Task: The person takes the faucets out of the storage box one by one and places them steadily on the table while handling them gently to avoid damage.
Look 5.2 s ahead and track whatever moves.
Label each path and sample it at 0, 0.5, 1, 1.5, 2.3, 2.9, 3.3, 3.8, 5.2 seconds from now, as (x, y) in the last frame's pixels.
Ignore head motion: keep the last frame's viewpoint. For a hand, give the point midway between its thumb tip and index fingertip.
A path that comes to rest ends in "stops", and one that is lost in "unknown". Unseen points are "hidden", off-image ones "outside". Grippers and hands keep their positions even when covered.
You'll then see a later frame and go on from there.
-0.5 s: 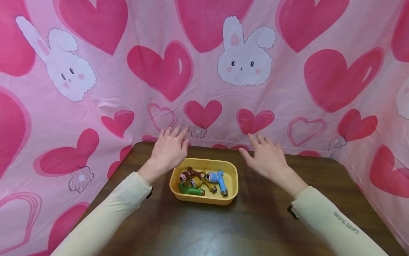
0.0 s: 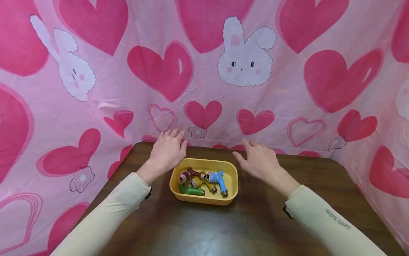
left hand: (185, 136) (183, 141) (180, 145) (177, 144) (174, 151) (173, 154) (171, 160) (171, 167) (173, 177)
right hand: (239, 147) (235, 152) (233, 158) (231, 166) (227, 169) (226, 172) (225, 172) (222, 176) (220, 180)

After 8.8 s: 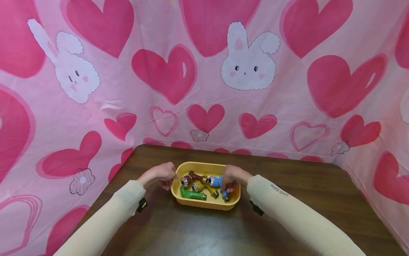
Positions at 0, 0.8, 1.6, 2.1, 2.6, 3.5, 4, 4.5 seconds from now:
blue faucet: (220, 183) (221, 182) (222, 180) (222, 179) (222, 178) (223, 175) (225, 175) (229, 174)
right hand: (222, 191) (224, 190) (226, 185) (226, 185) (227, 184) (228, 183) (230, 181) (235, 182)

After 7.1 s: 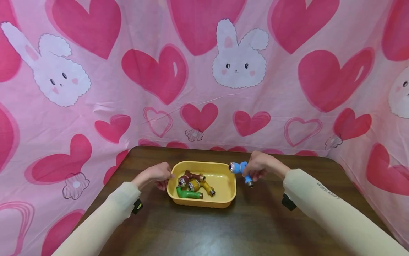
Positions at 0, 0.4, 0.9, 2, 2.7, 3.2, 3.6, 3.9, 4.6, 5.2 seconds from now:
blue faucet: (242, 169) (246, 169) (250, 170) (259, 172) (264, 174) (267, 176) stops
right hand: (248, 178) (251, 178) (255, 180) (264, 181) (269, 183) stops

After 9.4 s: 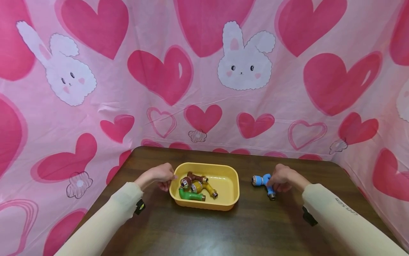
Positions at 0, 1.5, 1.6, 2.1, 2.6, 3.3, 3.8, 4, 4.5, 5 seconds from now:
right hand: (272, 187) (261, 184) (260, 184) (255, 183) (249, 182) (239, 182) (233, 182) (231, 182) (227, 184) (223, 185)

